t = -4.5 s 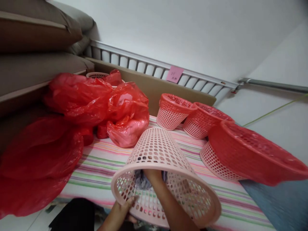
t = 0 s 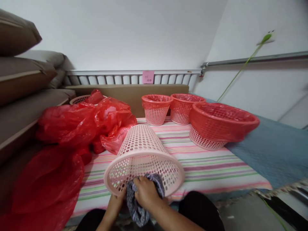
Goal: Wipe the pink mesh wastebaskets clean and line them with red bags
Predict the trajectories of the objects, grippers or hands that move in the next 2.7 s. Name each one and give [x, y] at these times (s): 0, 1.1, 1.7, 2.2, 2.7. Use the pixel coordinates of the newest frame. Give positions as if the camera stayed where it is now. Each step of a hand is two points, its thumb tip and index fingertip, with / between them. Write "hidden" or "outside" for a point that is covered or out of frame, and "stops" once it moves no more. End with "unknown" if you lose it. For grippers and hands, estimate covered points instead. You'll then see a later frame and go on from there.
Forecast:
grey-purple cleaning cloth: [144, 198] [141, 169] [140, 193] [140, 199] [139, 206]
left hand: [126, 183]/[126, 180] [126, 184]/[125, 180] [119, 183]/[120, 176] stops
right hand: [139, 192]/[135, 185] [135, 162]/[133, 158] [136, 182]/[132, 176] unknown

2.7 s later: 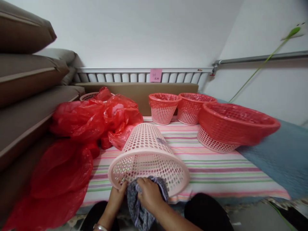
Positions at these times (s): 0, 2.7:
grey-purple cleaning cloth: [145, 201] [152, 191]
right hand: [142, 192]/[138, 185] [146, 177]/[142, 173]

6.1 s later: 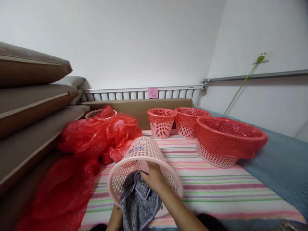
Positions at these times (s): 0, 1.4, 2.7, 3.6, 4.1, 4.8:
pink mesh wastebasket: [144, 172] [149, 169] [152, 173] [159, 170] [158, 172] [156, 169]
grey-purple cleaning cloth: [140, 201] [147, 181] [147, 175] [153, 189] [153, 178] [149, 197]
right hand: [140, 174]/[143, 159] [140, 177]/[137, 169] [139, 162]/[138, 158] [148, 173]/[146, 168] [146, 163]/[144, 159] [145, 200]/[141, 181]

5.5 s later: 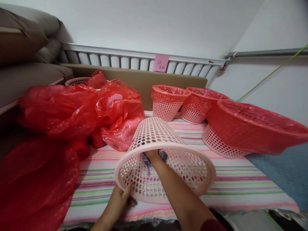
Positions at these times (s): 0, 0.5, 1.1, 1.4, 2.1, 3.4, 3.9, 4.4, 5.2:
pink mesh wastebasket: [161, 160] [161, 161] [161, 163] [161, 161] [159, 162] [155, 164] [162, 162] [157, 159] [157, 161]
grey-purple cleaning cloth: [154, 156] [154, 205] [149, 181] [152, 160] [143, 212] [146, 213] [151, 163] [150, 213] [147, 159]
left hand: [134, 180]/[133, 174] [132, 179]/[132, 174] [134, 182]/[133, 171] [135, 182]/[133, 171] [136, 181]/[135, 172] [123, 178]/[125, 172] [135, 183]/[133, 177] [135, 183]/[134, 175] [132, 182]/[129, 174]
right hand: [145, 141]/[142, 137] [150, 200]/[144, 185] [145, 168]/[142, 157] [144, 142]/[141, 138] [143, 194]/[141, 177] [147, 207]/[142, 193] [144, 144]/[143, 138] [147, 193]/[144, 182] [143, 144]/[143, 137]

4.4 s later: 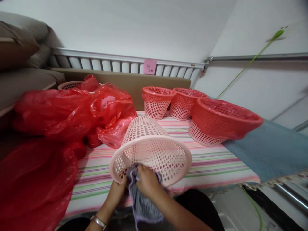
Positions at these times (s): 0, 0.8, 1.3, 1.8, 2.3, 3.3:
grey-purple cleaning cloth: [144, 196] [141, 153] [141, 178] [141, 194] [142, 152] [138, 171]
left hand: [130, 172]/[129, 167] [127, 172]/[125, 167] [129, 171]/[128, 166] [120, 168]/[120, 162] [124, 170]/[123, 162] [121, 167]/[122, 161]
right hand: [141, 180]/[138, 172] [136, 140]/[136, 134] [137, 165]/[135, 158] [139, 181]/[135, 172] [136, 137]/[133, 134] [135, 159]/[132, 151]

